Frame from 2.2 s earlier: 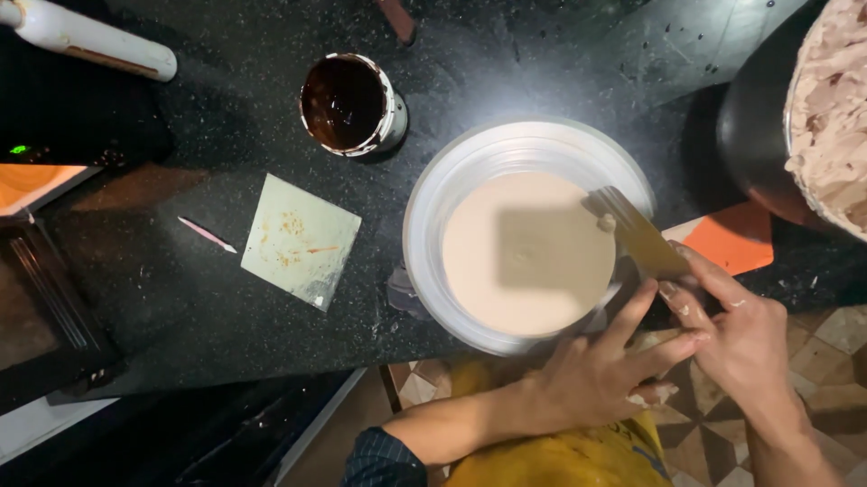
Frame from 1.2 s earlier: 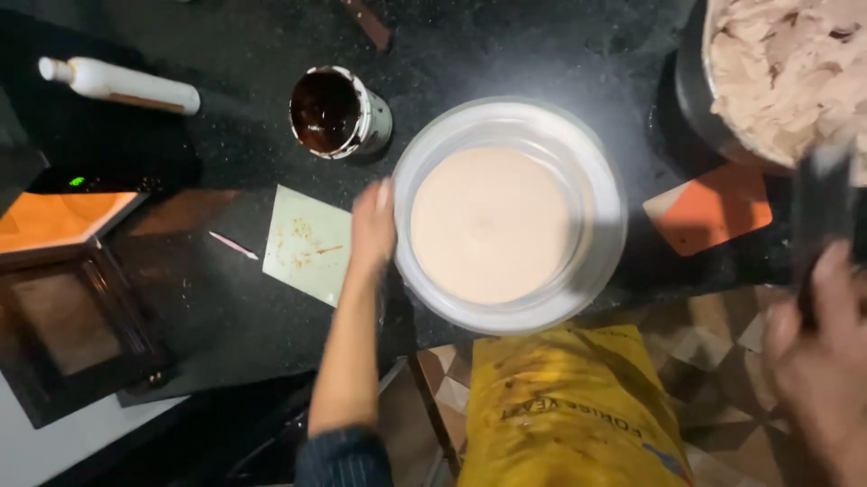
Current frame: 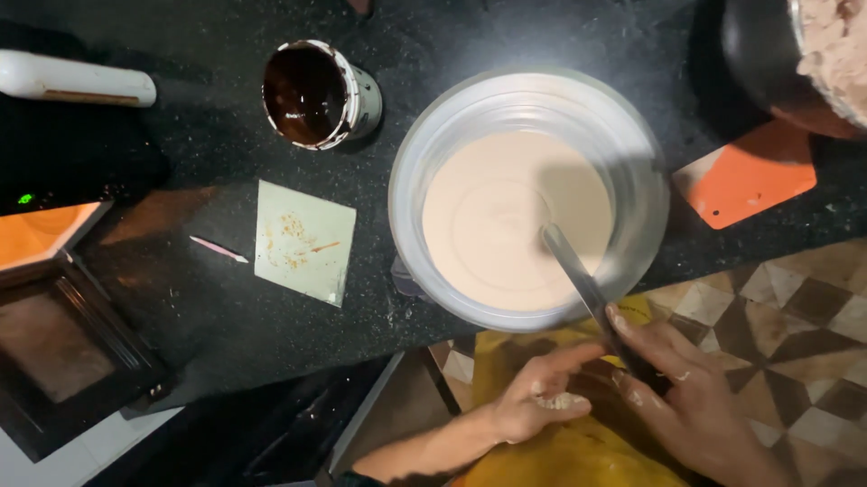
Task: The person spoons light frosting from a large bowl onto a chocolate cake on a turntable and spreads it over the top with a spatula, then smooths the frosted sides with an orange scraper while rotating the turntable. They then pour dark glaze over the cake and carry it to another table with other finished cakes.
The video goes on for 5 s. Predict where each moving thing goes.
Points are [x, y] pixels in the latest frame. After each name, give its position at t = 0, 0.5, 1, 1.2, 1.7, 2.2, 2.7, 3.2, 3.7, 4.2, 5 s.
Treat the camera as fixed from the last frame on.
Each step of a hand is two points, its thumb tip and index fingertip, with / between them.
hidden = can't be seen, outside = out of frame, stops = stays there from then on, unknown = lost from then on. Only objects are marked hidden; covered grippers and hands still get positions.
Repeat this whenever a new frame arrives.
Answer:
long metal icing spatula: [593, 300] [569, 299] [553, 293] [528, 298] [861, 178] [707, 300] [634, 329] [438, 312] [589, 241] [555, 35] [555, 35]
round silver cake turntable: [528, 200] [528, 200] [528, 200] [528, 200] [501, 220] [496, 210] [472, 213] [472, 213] [472, 213] [496, 199] [508, 188]
round frosted cake: [516, 222] [516, 222] [516, 222] [516, 222] [485, 226] [479, 213] [458, 214] [458, 214] [458, 214] [491, 201] [506, 187]
orange plastic scraper: [748, 173] [748, 173] [748, 173] [748, 173] [748, 173] [748, 173] [748, 173] [748, 173] [748, 173] [724, 189] outside
small dark grey cloth: [405, 277] [405, 277] [405, 277] [405, 277] [405, 277] [405, 277] [415, 308] [425, 339] [335, 268] [355, 272] [398, 279]
left hand: [586, 408]/[601, 351] [581, 409]/[597, 350] [572, 405]/[594, 347] [542, 388]/[557, 351] [415, 269]/[433, 265] [449, 263]/[466, 265] [408, 258]/[391, 233] [413, 304]/[403, 291] [358, 244]/[309, 232] [354, 213]/[368, 201] [382, 263]/[414, 261]
right hand: [623, 385]/[613, 311] [616, 384]/[603, 307] [604, 380]/[596, 307] [592, 378]/[581, 313] [795, 234]/[863, 184] [703, 305]/[701, 262] [653, 331]/[638, 315] [471, 324]/[472, 312] [608, 277]/[599, 245] [703, 208]/[729, 213] outside

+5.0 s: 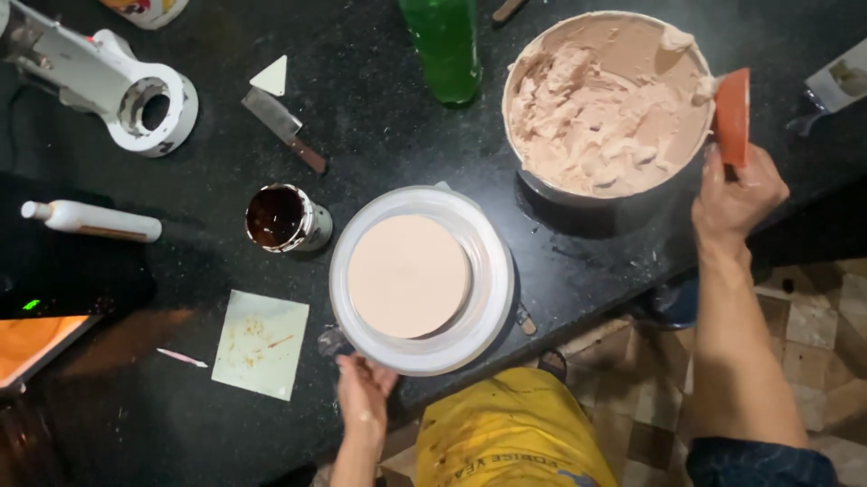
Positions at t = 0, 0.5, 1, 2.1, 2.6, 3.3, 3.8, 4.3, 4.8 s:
round silver cake turntable: [423, 280] [433, 284] [432, 300] [430, 287] [441, 277] [454, 281] [457, 282] [456, 279] [465, 283]
round frosted cake: [409, 276] [416, 284] [411, 303] [404, 296] [417, 286] [430, 291] [435, 292] [432, 288] [445, 292]
orange plastic scraper: [732, 118] [630, 317] [490, 315] [482, 328] [499, 328] [512, 329] [510, 332] [518, 333] [514, 339]
left hand: [356, 359]/[383, 357] [429, 375]/[441, 376] [481, 431]/[495, 428] [460, 402]/[478, 416] [396, 371]/[422, 371] [404, 373]/[432, 365] [449, 394]/[469, 401] [400, 373]/[428, 376] [445, 392]/[468, 392]
right hand: [715, 152]/[717, 140] [636, 340]/[652, 323] [513, 334]/[515, 317] [499, 355]/[496, 330] [500, 361]/[496, 334] [511, 362]/[507, 337] [513, 365]/[508, 341] [516, 367]/[513, 341] [519, 371]/[514, 345]

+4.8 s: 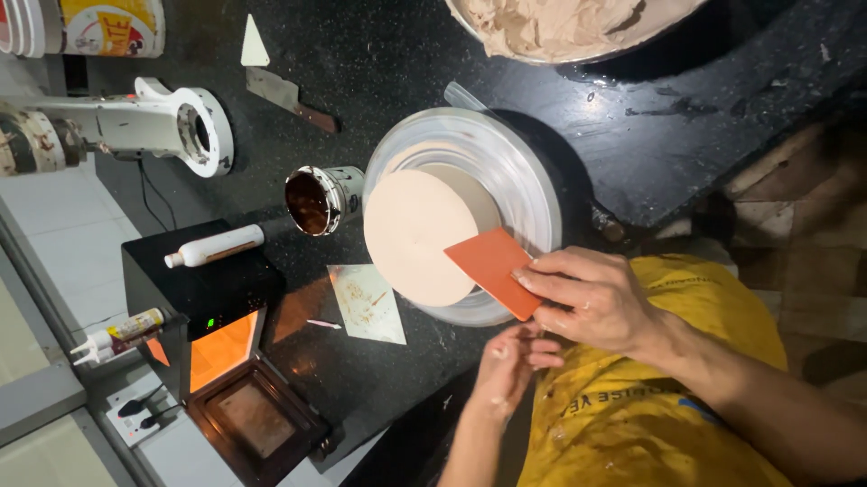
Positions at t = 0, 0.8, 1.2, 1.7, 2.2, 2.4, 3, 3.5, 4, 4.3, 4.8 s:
long metal icing spatula: [463, 96] [463, 96] [463, 96] [570, 221] [694, 254] [617, 221] [562, 198] [563, 199] [566, 191] [612, 89] [544, 260]
round silver cake turntable: [462, 216] [464, 218] [446, 232] [450, 249] [429, 229] [429, 229] [429, 229] [429, 229] [429, 229] [422, 224] [408, 225]
round frosted cake: [425, 235] [429, 238] [412, 248] [420, 261] [396, 243] [396, 243] [396, 243] [396, 243] [396, 243] [412, 234] [404, 248]
orange plastic scraper: [494, 269] [500, 274] [645, 198] [604, 168] stops
left hand: [495, 325]/[522, 319] [467, 320]/[503, 308] [429, 316]/[450, 312] [361, 252]/[377, 247] [574, 380]/[574, 343] [592, 345]/[592, 294] [594, 297]/[569, 260] [594, 306]/[566, 261] [562, 307]/[525, 271] [356, 225]/[343, 208] [577, 374]/[588, 352]
right hand: [540, 296]/[525, 270] [543, 303]/[527, 278] [666, 220]/[663, 215] [568, 258]/[554, 218] [715, 286]/[709, 271] [628, 244]/[622, 210] [583, 219]/[582, 187] [584, 218]/[583, 191] [588, 215]/[586, 191] [625, 145]/[605, 106] [617, 325]/[595, 269]

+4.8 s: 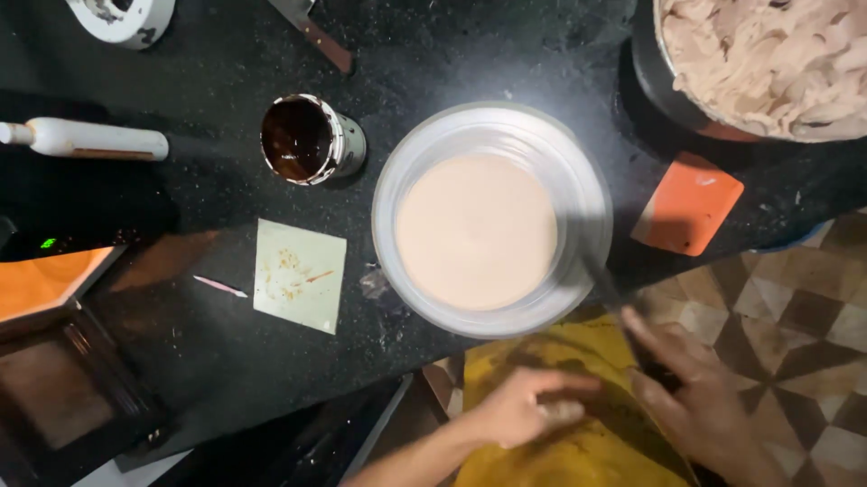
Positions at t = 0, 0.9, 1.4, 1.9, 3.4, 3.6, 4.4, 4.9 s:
long metal icing spatula: [611, 298] [601, 302] [586, 304] [750, 236] [612, 312] [466, 345] [510, 335] [653, 228]
small dark grey cloth: [375, 284] [375, 284] [375, 284] [375, 284] [375, 284] [361, 283] [317, 323] [317, 323]
white tub of dark glaze: [312, 139] [312, 139] [312, 139] [312, 139] [312, 139] [312, 139] [312, 139] [296, 122]
left hand: [570, 409]/[585, 388] [598, 410]/[610, 352] [582, 414]/[598, 354] [475, 366]/[491, 362] [387, 305]/[365, 284] [394, 257]/[380, 236] [335, 272]/[309, 262] [312, 128]/[325, 134]
right hand: [639, 374]/[636, 313] [617, 373]/[611, 308] [605, 377]/[590, 311] [727, 326]/[736, 274] [625, 373]/[600, 342] [490, 393]/[483, 375] [548, 330]/[539, 353] [647, 286]/[643, 274]

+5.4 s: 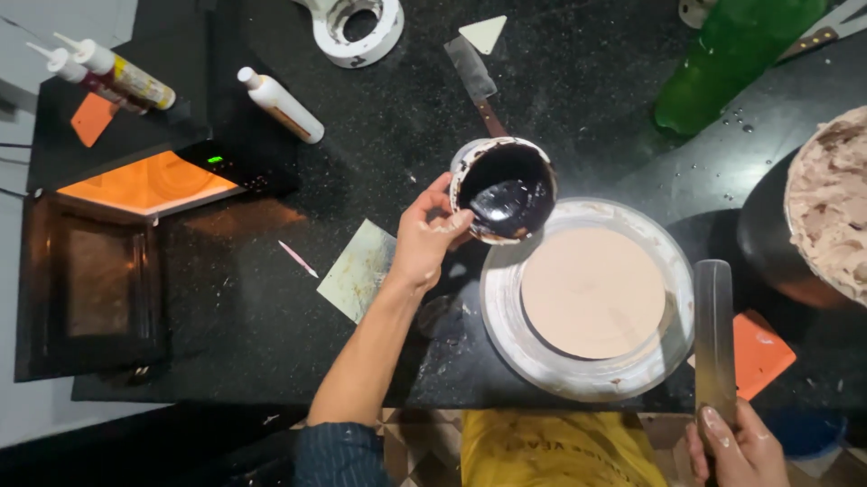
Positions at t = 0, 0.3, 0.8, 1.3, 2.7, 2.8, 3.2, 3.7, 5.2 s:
long metal icing spatula: [715, 372] [725, 376] [734, 383] [733, 386] [676, 342] [667, 344] [655, 346] [654, 349] [650, 353]
round silver cake turntable: [589, 299] [589, 299] [589, 299] [589, 299] [589, 299] [585, 281] [583, 290] [590, 290] [592, 287]
round frosted cake: [592, 292] [592, 292] [592, 292] [592, 292] [592, 292] [586, 265] [582, 280] [589, 284] [592, 277]
white tub of dark glaze: [500, 188] [559, 227] [593, 229] [601, 231] [449, 225] stops
left hand: [468, 213]/[455, 213] [518, 263]/[501, 249] [553, 277]/[533, 264] [550, 276]/[531, 261] [442, 260]/[447, 263] [470, 288]/[481, 288] [511, 371]/[524, 376] [534, 378]/[542, 387] [540, 378]/[548, 384]
right hand: [709, 414]/[697, 398] [717, 419]/[705, 406] [725, 427]/[716, 423] [725, 432]/[716, 430] [699, 407]/[700, 362] [689, 400]/[693, 359] [691, 409]/[681, 363] [690, 412]/[677, 366] [687, 417]/[675, 372]

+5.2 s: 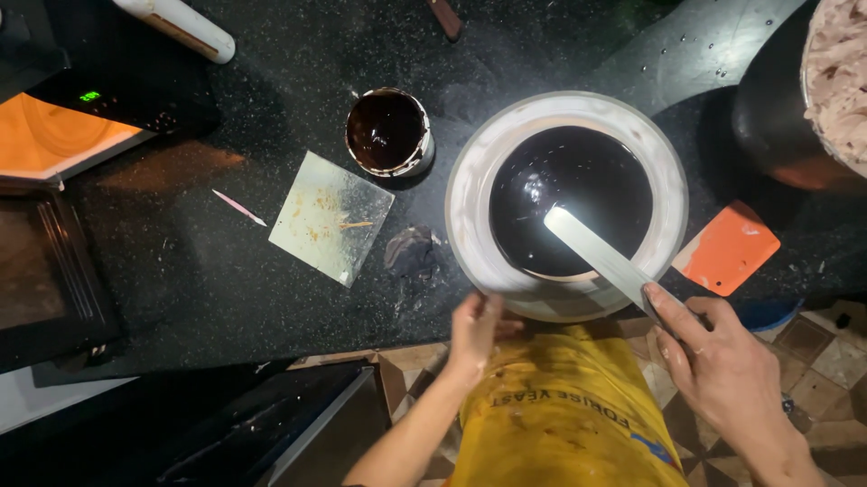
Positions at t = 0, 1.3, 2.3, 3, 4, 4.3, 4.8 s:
long metal icing spatula: [623, 273] [620, 276] [618, 277] [615, 280] [713, 257] [475, 119] [425, 69]
round silver cake turntable: [566, 207] [564, 206] [559, 205] [560, 204] [559, 184] [566, 184] [555, 183]
round frosted cake: [570, 202] [568, 205] [560, 204] [563, 202] [568, 166] [582, 165] [571, 183]
left hand: [503, 300]/[510, 304] [526, 317]/[534, 323] [507, 305]/[517, 309] [500, 300]/[515, 305] [495, 252]/[507, 257] [520, 254]/[531, 253] [503, 256]/[519, 260]
right hand: [657, 338]/[649, 293] [655, 340]/[647, 293] [653, 342]/[643, 293] [651, 343]/[640, 293] [729, 290]/[695, 268] [551, 119]/[535, 94] [398, 105]/[413, 102]

